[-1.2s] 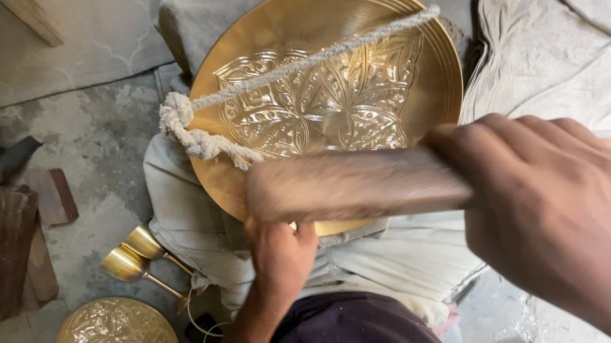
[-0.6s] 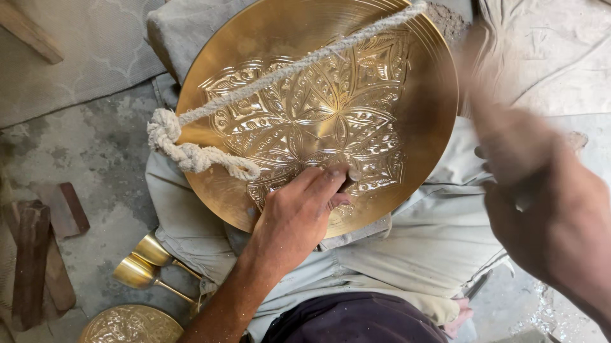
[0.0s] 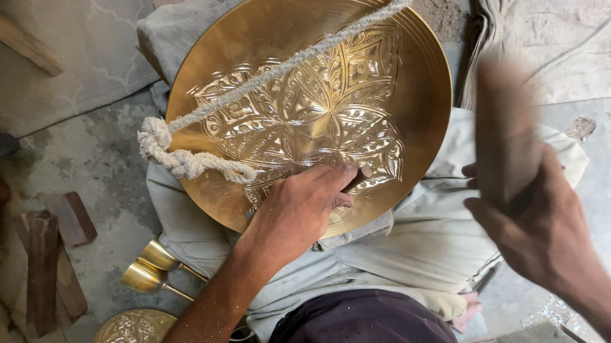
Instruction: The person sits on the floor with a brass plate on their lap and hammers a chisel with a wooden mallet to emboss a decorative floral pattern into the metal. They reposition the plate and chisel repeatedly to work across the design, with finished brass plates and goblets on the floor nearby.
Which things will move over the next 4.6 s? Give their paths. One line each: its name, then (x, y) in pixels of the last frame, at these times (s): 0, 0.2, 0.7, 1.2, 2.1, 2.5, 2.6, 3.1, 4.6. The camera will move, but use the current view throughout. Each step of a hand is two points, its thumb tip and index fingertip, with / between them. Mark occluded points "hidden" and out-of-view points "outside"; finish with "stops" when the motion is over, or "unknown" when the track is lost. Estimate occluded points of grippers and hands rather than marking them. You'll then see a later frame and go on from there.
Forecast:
wooden mallet stick: (509, 148) (504, 173) (478, 200) (527, 156) (471, 76) (482, 94) (499, 110) (515, 183) (512, 151)
small metal chisel: (359, 177) (361, 178) (371, 186) (299, 190) (324, 174) (335, 168) (337, 167) (371, 148) (326, 146)
left hand: (340, 196)/(355, 167) (342, 199)/(355, 173) (336, 198)/(363, 177) (329, 185)/(309, 185) (333, 183)/(321, 186) (350, 173)/(329, 173) (357, 172)/(337, 169) (358, 166)/(370, 144) (342, 168)/(332, 141)
right hand: (481, 198)/(497, 156) (482, 202)/(494, 159) (481, 231)/(480, 186) (515, 207)/(540, 139) (456, 69)/(383, 35) (511, 90)/(460, 42) (544, 108)/(481, 69) (530, 192)/(520, 153) (545, 175)/(524, 133)

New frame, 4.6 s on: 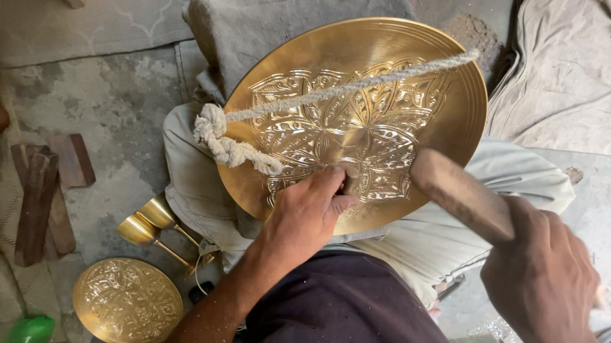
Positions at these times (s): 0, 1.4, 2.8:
wooden mallet stick: (492, 214) (441, 187) (494, 199)
small metal chisel: (347, 178) (313, 201) (348, 190)
left hand: (356, 199)/(353, 176) (329, 205)/(312, 202) (352, 202)/(347, 184)
right hand: (510, 239)/(504, 204) (472, 195)/(445, 157) (528, 214)/(514, 187)

